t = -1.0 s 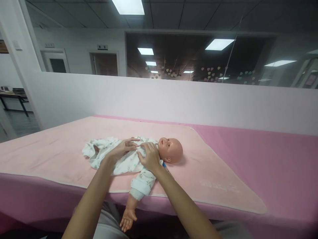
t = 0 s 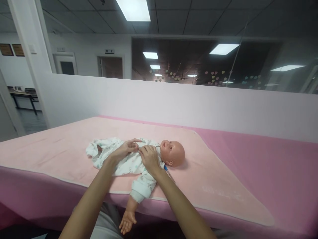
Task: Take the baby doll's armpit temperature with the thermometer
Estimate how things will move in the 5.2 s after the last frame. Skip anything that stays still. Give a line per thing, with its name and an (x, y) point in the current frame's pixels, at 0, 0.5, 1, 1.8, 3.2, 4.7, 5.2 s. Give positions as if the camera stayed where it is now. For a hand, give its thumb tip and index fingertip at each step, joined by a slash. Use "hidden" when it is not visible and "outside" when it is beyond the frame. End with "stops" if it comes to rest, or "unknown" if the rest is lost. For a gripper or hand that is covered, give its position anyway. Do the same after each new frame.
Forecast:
left hand: (138, 151)/(142, 141) (138, 151)/(142, 142) (138, 151)/(140, 145) (137, 151)/(139, 145) (130, 148)/(133, 149) (123, 157)/(125, 155) (124, 156)/(126, 155)

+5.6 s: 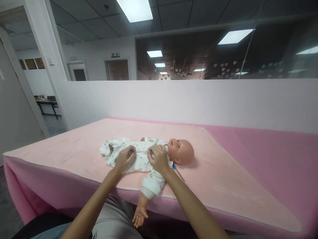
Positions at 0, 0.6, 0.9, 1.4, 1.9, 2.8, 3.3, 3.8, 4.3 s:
left hand: (134, 152)/(136, 152) (136, 154)/(138, 154) (137, 154)/(137, 154) (134, 154)/(138, 154) (161, 137)/(163, 139) (155, 139)/(157, 138) (153, 137)/(154, 135) (154, 139)/(155, 141) (157, 139)/(154, 143)
right hand: (150, 151)/(150, 153) (150, 151)/(150, 153) (150, 152)/(150, 153) (150, 152)/(150, 153) (152, 152)/(151, 149) (193, 183)/(190, 189) (168, 144)/(166, 148) (160, 142)/(159, 144) (166, 149)/(168, 152)

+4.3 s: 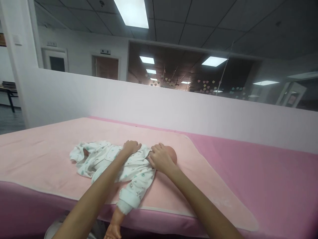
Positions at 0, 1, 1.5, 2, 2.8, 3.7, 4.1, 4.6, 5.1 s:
right hand: (150, 155)/(151, 158) (174, 145)/(170, 147) (173, 146)/(171, 151) (173, 146)/(170, 144) (173, 145)/(169, 151) (173, 146)/(171, 151) (173, 146)/(171, 151) (173, 146)/(170, 146) (173, 146)/(172, 152)

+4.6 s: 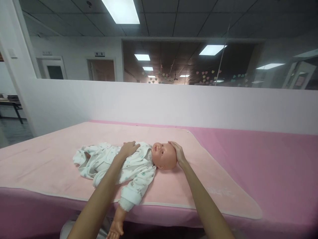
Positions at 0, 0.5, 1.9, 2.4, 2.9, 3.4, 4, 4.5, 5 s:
right hand: (171, 142)/(169, 142) (171, 142)/(171, 147) (171, 142)/(171, 147) (171, 142)/(171, 147) (171, 142)/(170, 146) (173, 140)/(168, 143) (172, 141)/(168, 146) (179, 138)/(172, 139) (174, 141)/(170, 141)

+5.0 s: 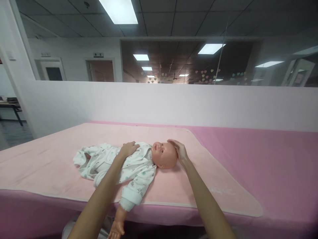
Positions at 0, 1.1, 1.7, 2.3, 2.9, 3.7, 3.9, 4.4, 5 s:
left hand: (139, 145)/(137, 147) (141, 153)/(141, 153) (137, 143)/(137, 146) (139, 146)/(138, 147) stops
right hand: (174, 140)/(170, 140) (150, 153)/(149, 157) (147, 147)/(144, 151) (165, 138)/(161, 140) (166, 139)/(162, 139) (163, 137)/(160, 134) (163, 138)/(160, 134) (164, 138)/(161, 134) (161, 138)/(158, 135)

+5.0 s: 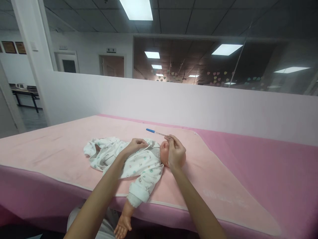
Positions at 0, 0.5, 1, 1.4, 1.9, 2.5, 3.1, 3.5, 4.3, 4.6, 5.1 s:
thermometer with blue cap: (158, 133) (160, 129) (157, 130) (156, 133) (176, 184) hidden hidden hidden hidden hidden hidden
left hand: (148, 145)/(147, 146) (148, 145)/(147, 146) (148, 145)/(147, 146) (148, 145)/(147, 147) (149, 146)/(149, 148) (150, 147)/(148, 150) (149, 148)/(150, 149) (148, 151)/(151, 152) (148, 148)/(148, 150) (146, 148)/(148, 151) (148, 145)/(142, 152)
right hand: (172, 138)/(169, 135) (170, 138)/(168, 135) (170, 137)/(167, 135) (170, 137)/(169, 134) (189, 198)/(185, 191) (160, 166)/(159, 173) (152, 151)/(147, 148) (152, 152)/(148, 150) (151, 152)/(147, 149) (148, 152)/(145, 151) (150, 150)/(147, 148)

